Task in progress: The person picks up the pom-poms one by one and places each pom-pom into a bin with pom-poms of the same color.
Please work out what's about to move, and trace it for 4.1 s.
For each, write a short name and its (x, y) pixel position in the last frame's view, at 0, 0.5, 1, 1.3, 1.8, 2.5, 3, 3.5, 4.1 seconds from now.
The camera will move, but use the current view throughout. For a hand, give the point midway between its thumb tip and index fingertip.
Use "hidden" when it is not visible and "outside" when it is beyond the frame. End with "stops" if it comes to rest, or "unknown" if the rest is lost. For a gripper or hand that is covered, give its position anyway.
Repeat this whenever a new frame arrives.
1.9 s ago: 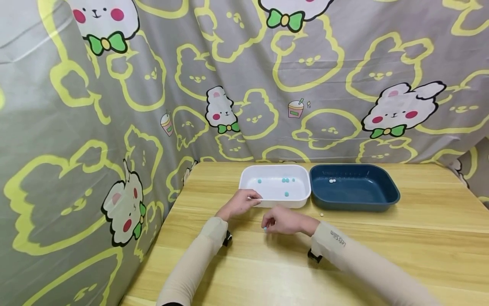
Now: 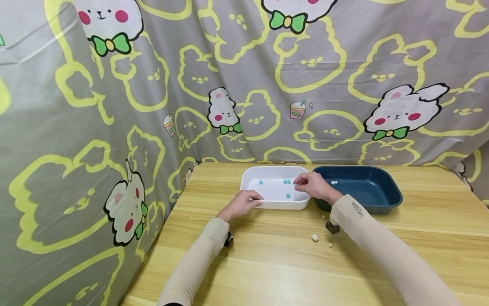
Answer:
light blue pom-pom: (296, 185) (295, 182) (296, 181) (296, 179) (292, 196) stops
left hand: (264, 204) (264, 204) (264, 204) (264, 204) (263, 203) (286, 210) (315, 239) (318, 243) (320, 241)
right hand: (296, 187) (296, 183) (296, 181) (296, 180) (299, 178) (355, 195) (372, 206) stops

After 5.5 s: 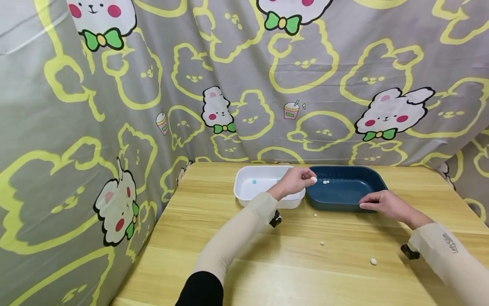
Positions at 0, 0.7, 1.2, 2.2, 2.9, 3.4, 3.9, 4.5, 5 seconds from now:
large white pom-pom: (314, 179) (319, 176) (317, 177) (316, 184) (314, 190) (312, 194) stops
left hand: (318, 180) (323, 178) (322, 179) (318, 179) (325, 203) (326, 236) (326, 246) (325, 247) (324, 242)

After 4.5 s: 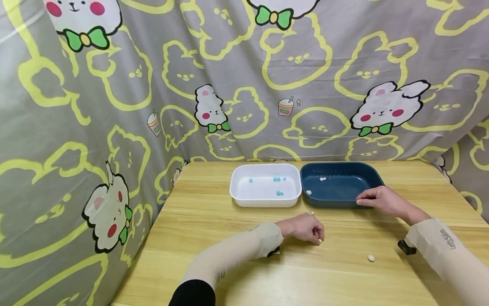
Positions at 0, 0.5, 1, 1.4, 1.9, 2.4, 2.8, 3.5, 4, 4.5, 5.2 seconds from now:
small white pom-pom: (320, 241) (320, 236) (319, 224) (318, 215) (319, 211) (321, 206) (324, 200) (325, 196) (326, 193) stops
left hand: (322, 245) (321, 240) (321, 227) (320, 219) (322, 215) (325, 210) (327, 204) (329, 199) (330, 195) stops

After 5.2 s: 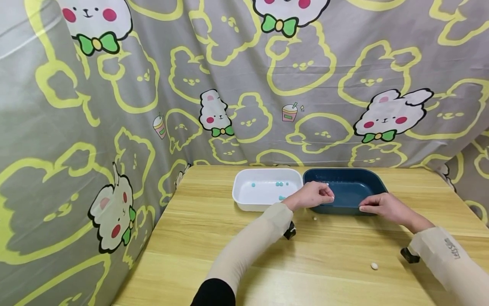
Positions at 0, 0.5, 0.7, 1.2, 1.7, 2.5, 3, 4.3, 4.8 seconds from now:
small white pom-pom: (332, 197) (334, 199) (334, 200) (334, 200) (333, 197) (327, 186) (321, 181) (315, 197) (315, 197)
left hand: (336, 200) (338, 203) (338, 204) (339, 204) (337, 201) (331, 188) (324, 184) (319, 183) (318, 216)

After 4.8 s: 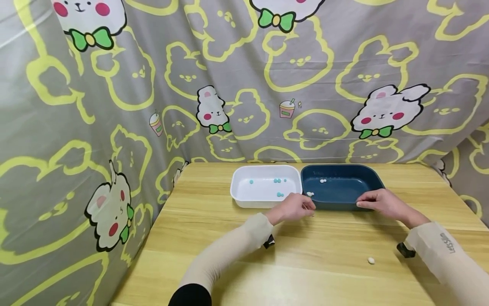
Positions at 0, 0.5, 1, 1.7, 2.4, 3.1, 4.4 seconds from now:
small white pom-pom: (313, 215) (313, 215) (315, 218) (319, 221) (330, 219) (332, 219) (337, 199)
left hand: (316, 213) (315, 219) (319, 223) (321, 225) (333, 223) (335, 224) (341, 203)

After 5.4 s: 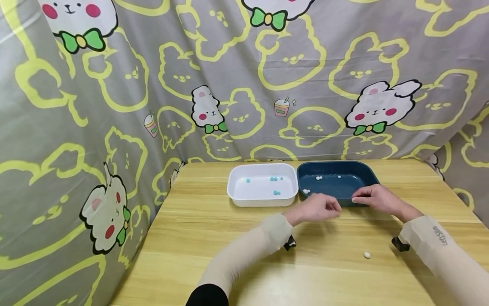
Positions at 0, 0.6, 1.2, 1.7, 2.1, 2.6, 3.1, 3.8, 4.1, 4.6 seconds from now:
large white pom-pom: (367, 255) (367, 255) (367, 257) (367, 258) (362, 255) (352, 244) (342, 231) (320, 203) (312, 194) (308, 183)
left hand: (343, 216) (362, 255) (368, 262) (369, 263) (365, 260) (354, 250) (344, 236) (323, 207) (316, 197) (310, 187)

